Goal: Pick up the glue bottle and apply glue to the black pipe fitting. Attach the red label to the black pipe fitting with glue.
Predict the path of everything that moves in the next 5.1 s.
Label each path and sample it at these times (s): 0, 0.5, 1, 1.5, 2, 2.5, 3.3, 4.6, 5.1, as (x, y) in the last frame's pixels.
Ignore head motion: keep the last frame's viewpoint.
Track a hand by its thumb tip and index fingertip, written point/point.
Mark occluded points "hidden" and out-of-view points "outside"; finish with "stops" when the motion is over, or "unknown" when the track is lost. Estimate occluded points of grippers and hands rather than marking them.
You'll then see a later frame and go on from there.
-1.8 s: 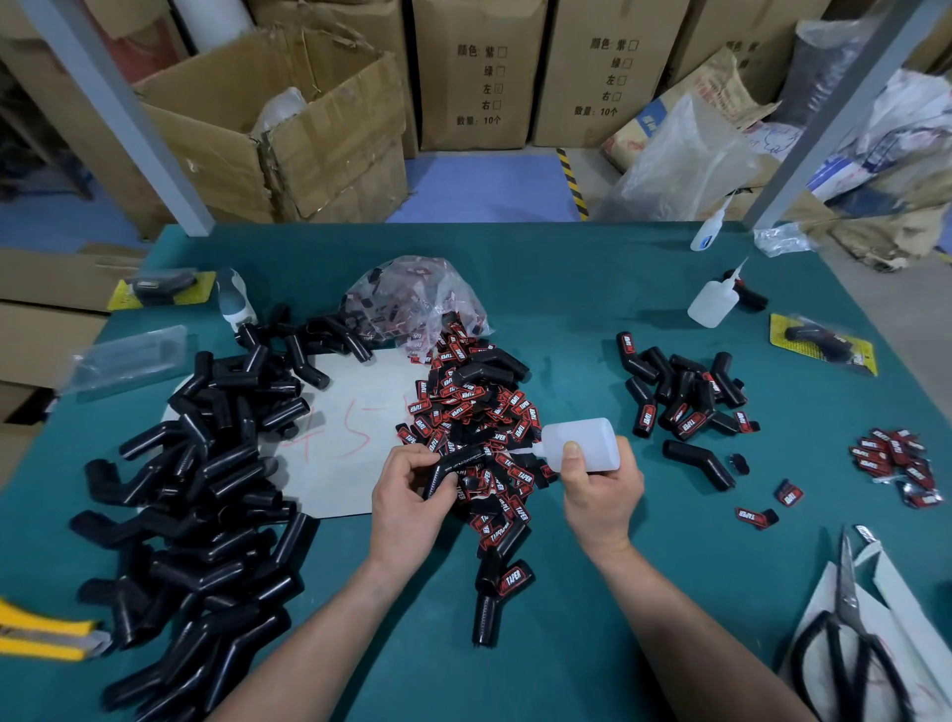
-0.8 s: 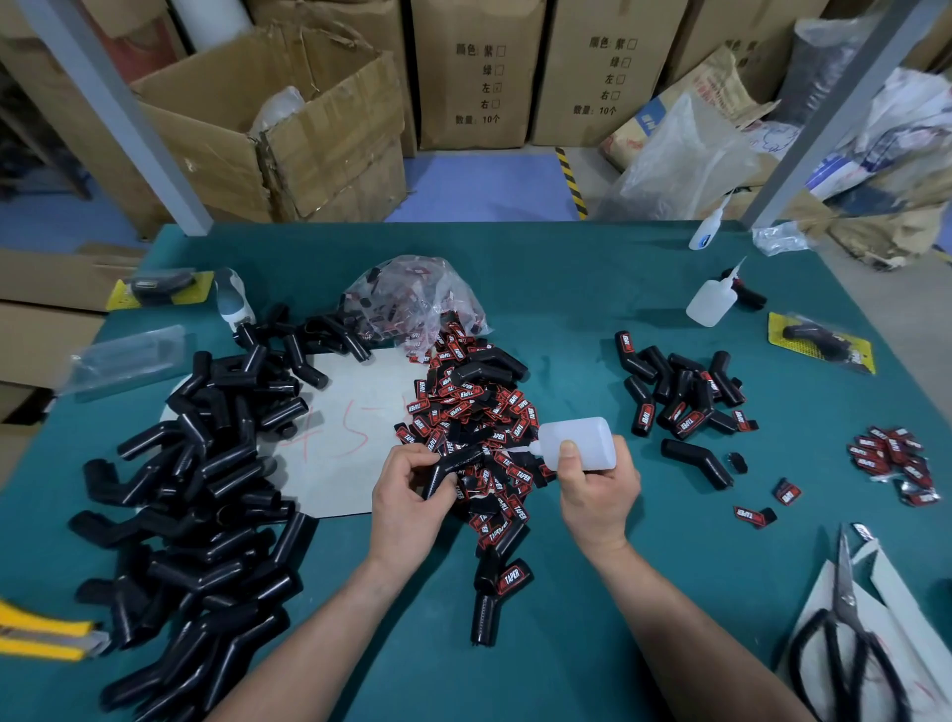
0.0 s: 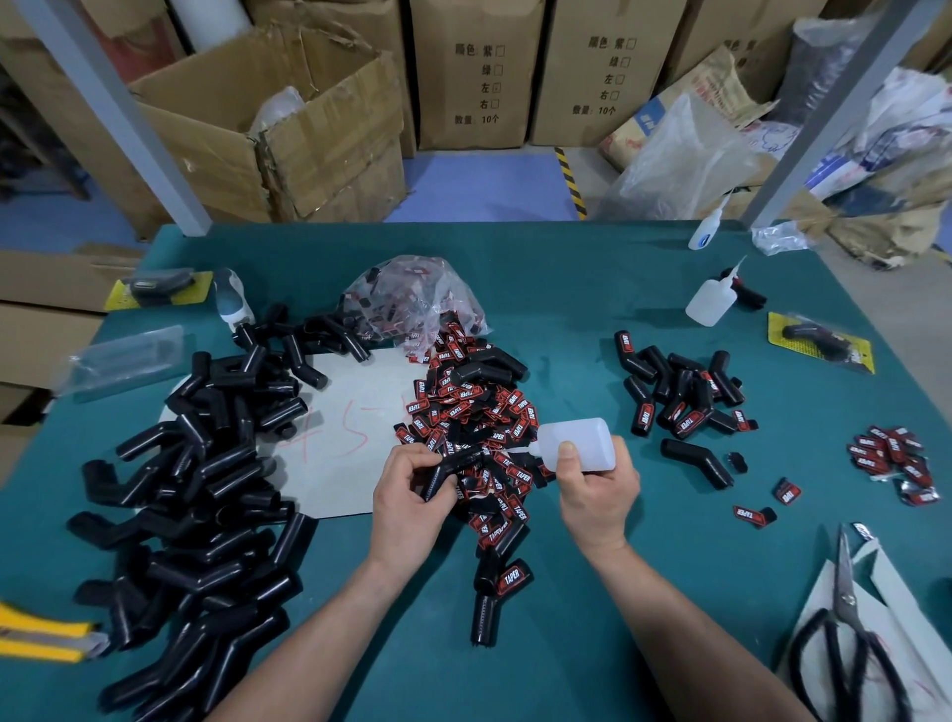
translucent white glue bottle: (574, 445) (569, 449) (574, 447) (574, 447) (571, 447) (569, 450) (572, 415) stops
black angled pipe fitting: (448, 464) (447, 465) (445, 464) (444, 462) (445, 463) (447, 465) (446, 459) (425, 447) (433, 455)
left hand: (450, 481)/(442, 459) (453, 479)/(445, 457) (448, 480)/(437, 459) (449, 478)/(436, 459) (446, 479)/(434, 462) (449, 481)/(440, 462) (450, 473)/(448, 445) (430, 462)/(422, 431) (442, 465)/(445, 442)
right hand: (566, 443)/(584, 464) (563, 447)/(582, 467) (568, 445)/(586, 463) (567, 446)/(588, 465) (566, 444)/(585, 462) (563, 445)/(577, 464) (557, 421)/(575, 406) (462, 488)/(463, 468) (462, 490)/(454, 477)

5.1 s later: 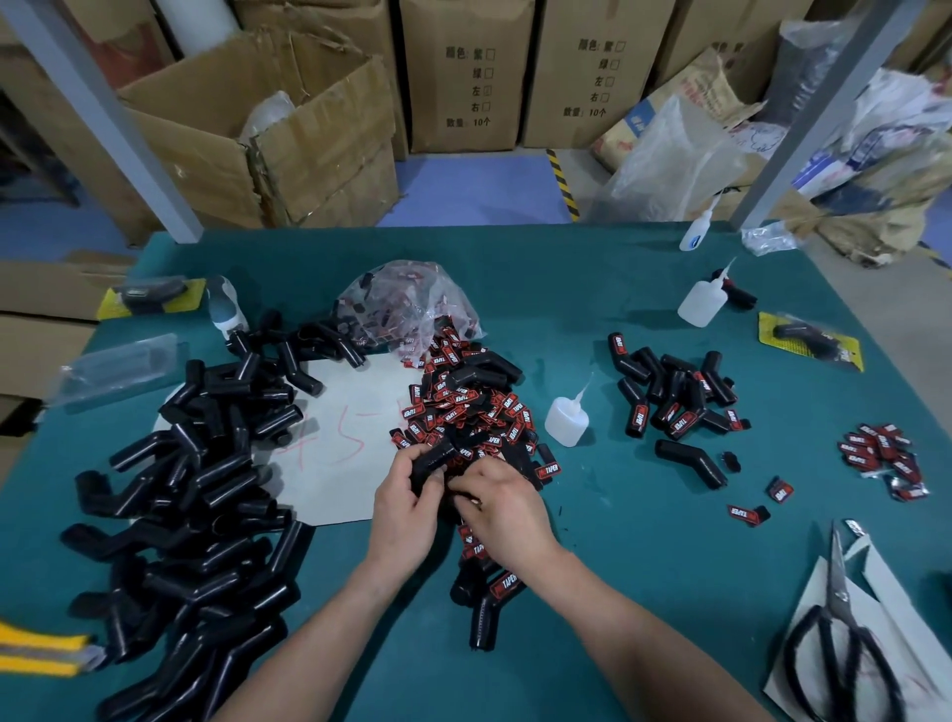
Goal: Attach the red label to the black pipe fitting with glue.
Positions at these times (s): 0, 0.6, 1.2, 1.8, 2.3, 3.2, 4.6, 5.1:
black angled pipe fitting: (428, 460) (429, 474) (460, 473) (457, 465) (449, 465) stops
small red label: hidden (460, 465) (503, 430) (505, 440) (473, 460) (468, 463) stops
left hand: (438, 469)/(441, 447) (454, 481)/(440, 460) (470, 482)/(467, 460) (465, 474)/(457, 444) (459, 473)/(453, 438) (462, 475)/(451, 444) (450, 466)/(443, 440) (448, 465)/(441, 442)
right hand: (458, 494)/(450, 481) (466, 476)/(459, 469) (508, 431)/(503, 419) (515, 435)/(510, 424) (488, 450)/(482, 443) (483, 454)/(478, 444) (483, 455)/(478, 460) (473, 465)/(471, 462)

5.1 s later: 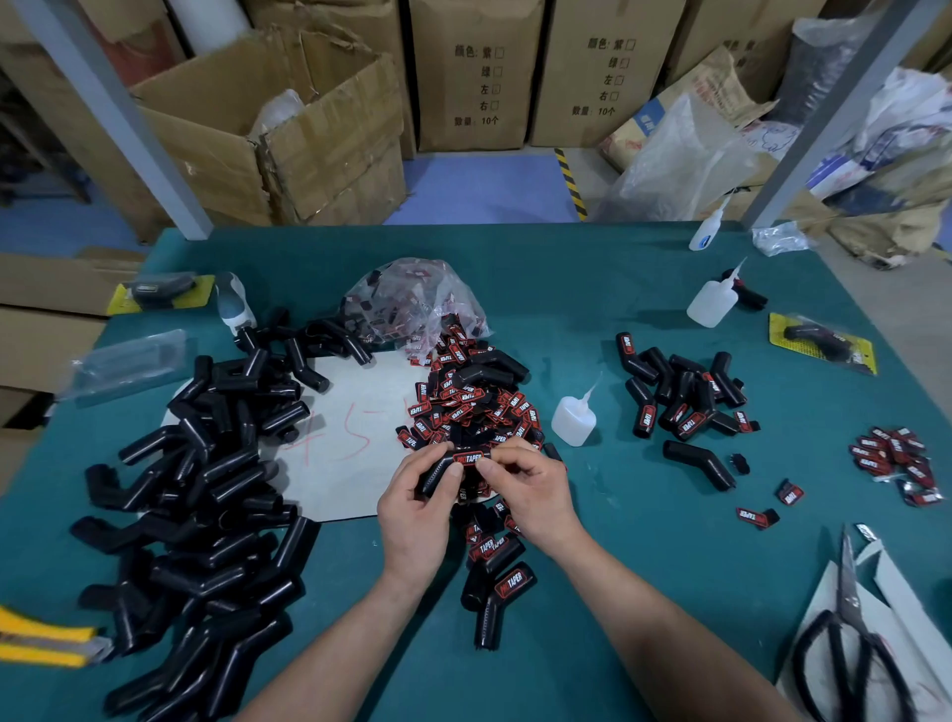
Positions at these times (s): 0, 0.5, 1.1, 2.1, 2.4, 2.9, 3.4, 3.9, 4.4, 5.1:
small red label: (469, 459) (474, 461) (478, 465) (470, 464) (472, 467) (473, 468) (472, 470) (471, 474) (467, 478) hidden
left hand: (455, 464)/(448, 441) (460, 467)/(452, 442) (459, 470)/(457, 446) (464, 471)/(453, 453) (466, 475)/(461, 445) (466, 472)/(460, 447) (464, 473)/(457, 446) (457, 473)/(461, 453) (452, 473)/(456, 460) (468, 475)/(467, 456)
right hand: (479, 464)/(478, 461) (474, 466)/(483, 478) (471, 471)/(471, 471) (477, 469)/(478, 477) (475, 469)/(483, 481) (477, 471)/(477, 479) (473, 468)/(469, 474) (473, 473)/(471, 479) (471, 475)/(466, 481) (479, 462)/(483, 487)

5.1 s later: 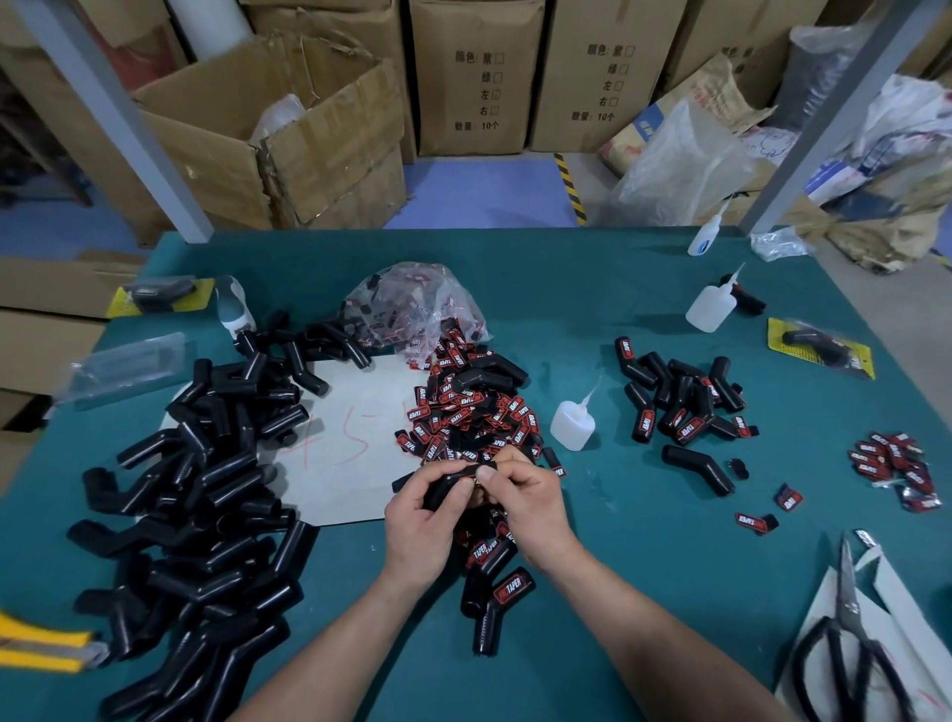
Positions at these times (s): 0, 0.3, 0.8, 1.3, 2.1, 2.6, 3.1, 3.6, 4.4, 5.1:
black angled pipe fitting: (451, 481) (450, 480) (456, 481) (455, 480) (458, 482) (464, 483) (470, 485) (458, 476) stops
left hand: (466, 479)/(466, 460) (462, 481)/(464, 465) (471, 480)/(473, 462) (465, 478)/(466, 462) (466, 480)/(464, 464) (475, 496)/(474, 458) (480, 497)/(480, 460) (461, 470)/(465, 461) (449, 474)/(458, 465) (466, 486)/(466, 466)
right hand: (478, 467)/(481, 492) (477, 468)/(481, 494) (484, 466)/(501, 500) (492, 457)/(492, 488) (476, 473)/(481, 491) (473, 482)/(467, 486) (476, 485)/(471, 480) (483, 471)/(459, 465) (470, 478)/(466, 473) (483, 469)/(484, 483)

